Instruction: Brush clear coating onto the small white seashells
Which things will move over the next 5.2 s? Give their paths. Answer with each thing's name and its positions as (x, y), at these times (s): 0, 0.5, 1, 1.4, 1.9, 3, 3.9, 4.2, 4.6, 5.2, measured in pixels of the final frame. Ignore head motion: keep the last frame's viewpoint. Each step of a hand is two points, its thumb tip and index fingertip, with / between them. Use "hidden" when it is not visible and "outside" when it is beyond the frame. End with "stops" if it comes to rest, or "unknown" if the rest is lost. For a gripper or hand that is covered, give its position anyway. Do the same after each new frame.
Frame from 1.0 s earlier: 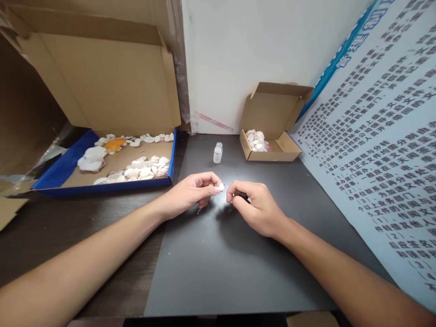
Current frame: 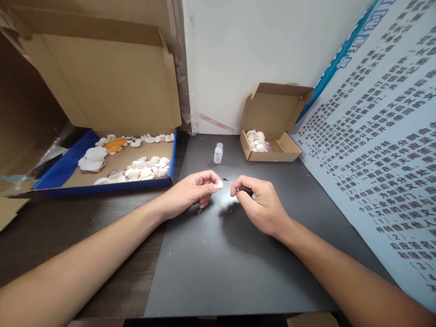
small white seashell: (220, 184) (217, 183) (215, 183) (215, 186) (217, 183) (218, 185) (214, 179) (195, 167) hidden hidden
black-capped applicator brush: (244, 190) (241, 194) (239, 194) (237, 197) (241, 192) (239, 195) (237, 197) (238, 192) (239, 192) (243, 193)
left hand: (222, 186)/(219, 188) (219, 184)/(216, 187) (216, 185)/(215, 187) (217, 185)/(215, 185) (221, 186)/(218, 185) (222, 190)/(218, 190) (216, 183)/(214, 183) (201, 172)/(198, 174) (127, 159)/(130, 166) (90, 156)/(94, 159)
right hand: (240, 194)/(233, 200) (236, 198)/(231, 205) (235, 198)/(229, 204) (235, 204)/(227, 207) (236, 197)/(230, 202) (235, 199)/(230, 205) (235, 202)/(230, 207) (237, 197)/(232, 201) (234, 195)/(231, 201) (238, 198)/(236, 200)

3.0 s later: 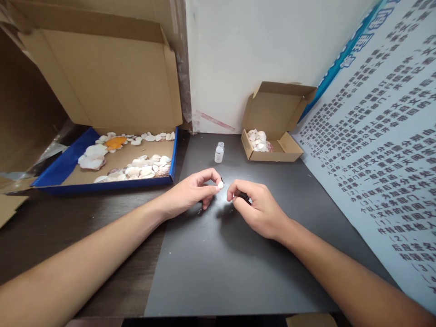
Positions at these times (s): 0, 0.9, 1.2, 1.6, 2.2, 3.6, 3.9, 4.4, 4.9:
small white seashell: (221, 184) (216, 180) (202, 172) hidden hidden hidden hidden hidden hidden
left hand: (223, 189)/(219, 189) (217, 182)/(215, 182) (202, 171)/(199, 173) (127, 157)/(130, 164) (89, 154)/(94, 157) (80, 153)/(92, 153) (104, 150)/(105, 151) (110, 143)/(108, 147) (117, 146)/(124, 147)

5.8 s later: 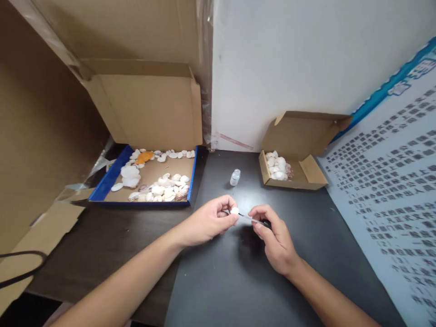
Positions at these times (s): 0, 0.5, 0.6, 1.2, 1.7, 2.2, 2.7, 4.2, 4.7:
small white seashell: (234, 212) (232, 210) (232, 209) (232, 208) (235, 213) (236, 215) (237, 215) (238, 219) (239, 220)
black-capped applicator brush: (259, 222) (251, 215) (252, 215) (254, 215) (258, 215) (255, 218) (262, 216) stops
left hand: (246, 215)/(234, 214) (240, 212)/(230, 213) (240, 212)/(230, 213) (238, 215)/(232, 211) (239, 217)/(235, 217) (239, 218)/(235, 220) (241, 220)/(236, 220) (244, 225)/(237, 223) (245, 226)/(237, 225)
right hand: (256, 220)/(249, 217) (248, 216)/(244, 216) (248, 215)/(245, 215) (248, 213)/(246, 215) (251, 214)/(251, 217) (248, 219)/(247, 220) (256, 216)/(255, 219) (251, 219)/(252, 223) (253, 218)/(256, 224)

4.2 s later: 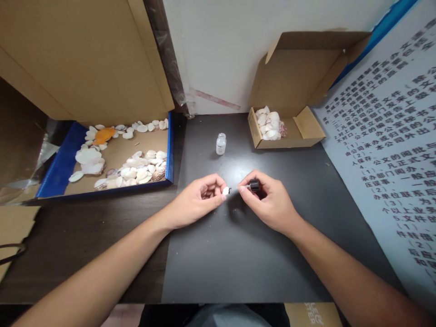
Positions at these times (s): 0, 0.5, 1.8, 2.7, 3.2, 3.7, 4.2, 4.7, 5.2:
small white seashell: (225, 191) (226, 193) (216, 181) hidden hidden hidden hidden hidden hidden
black-capped applicator brush: (249, 186) (251, 187) (255, 178) (260, 173) (281, 165) (274, 167) (267, 163) (272, 160) (270, 165)
small clear coating bottle: (221, 144) (221, 144) (221, 144) (221, 144) (236, 158) (245, 164) stops
left hand: (232, 197)/(224, 196) (233, 197)/(225, 198) (220, 178)/(214, 184) (225, 149)/(216, 146) (233, 160)/(229, 160) (235, 164)/(237, 165) stops
right hand: (240, 189)/(242, 192) (243, 187)/(246, 194) (245, 179)/(248, 184) (251, 174)/(253, 180) (271, 164)/(270, 169) (263, 168)/(264, 167) (261, 165)/(260, 170) (261, 160)/(270, 172) (262, 166)/(268, 176)

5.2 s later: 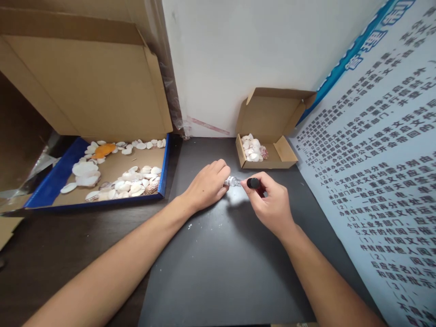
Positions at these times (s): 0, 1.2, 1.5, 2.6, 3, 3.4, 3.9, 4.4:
black-capped applicator brush: (250, 183) (251, 179) (250, 179) (241, 181) (240, 182) (241, 180) (244, 185) (244, 185)
small clear coating bottle: (232, 182) (232, 182) (231, 181) (230, 178) (229, 177) (224, 173) (213, 163) (212, 166)
left hand: (224, 183)/(225, 184) (226, 183)/(226, 184) (225, 181)/(225, 182) (229, 180)/(222, 181) (229, 180)/(222, 181) (226, 177)/(218, 177) (217, 168)/(209, 170) (216, 171)/(208, 173)
right hand: (244, 183)/(249, 192) (245, 174)/(250, 185) (245, 177)/(246, 185) (240, 178)/(241, 188) (239, 179)/(238, 188) (241, 179)/(240, 187) (237, 182)/(239, 190) (236, 183)/(239, 190)

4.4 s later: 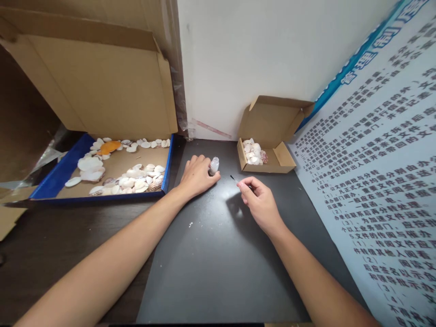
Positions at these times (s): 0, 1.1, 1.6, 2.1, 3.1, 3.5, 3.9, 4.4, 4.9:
black-capped applicator brush: (245, 185) (224, 200) (225, 203) (227, 202) (229, 206) (226, 209) (229, 208) (228, 211) (227, 212)
left hand: (218, 172)/(210, 173) (212, 201)/(205, 202) (214, 206)/(208, 206) (211, 206)/(206, 206) (210, 208)/(204, 209) stops
right hand: (238, 183)/(240, 190) (216, 200)/(217, 203) (216, 203)/(217, 206) (218, 202)/(219, 206) (220, 203)/(226, 212) (218, 207)/(222, 214) (220, 206)/(226, 213) (219, 209)/(224, 217) (218, 210)/(223, 217)

